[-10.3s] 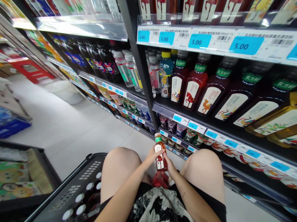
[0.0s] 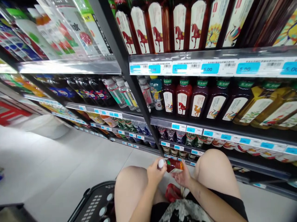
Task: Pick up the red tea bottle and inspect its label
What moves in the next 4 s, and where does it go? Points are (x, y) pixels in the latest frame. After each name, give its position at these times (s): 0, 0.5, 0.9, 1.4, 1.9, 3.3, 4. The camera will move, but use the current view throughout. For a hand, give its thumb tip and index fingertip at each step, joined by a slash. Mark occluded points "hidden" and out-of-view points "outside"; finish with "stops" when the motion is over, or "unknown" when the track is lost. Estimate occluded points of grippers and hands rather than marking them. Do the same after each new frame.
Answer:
red tea bottle with horse label: (172, 165) (163, 167) (164, 170) (162, 165) (161, 168) (162, 164) (162, 164)
left hand: (163, 163)/(163, 160) (153, 152)/(153, 155) (155, 152)/(156, 154) (151, 158)/(150, 157) (150, 161)/(149, 159) (157, 155)/(157, 158) (158, 154)/(158, 157)
right hand: (181, 161)/(172, 169) (172, 168)/(167, 173) (169, 187)/(170, 173) (170, 177)/(170, 162) (168, 178)/(168, 163) (169, 175)/(170, 161) (170, 174)/(170, 160)

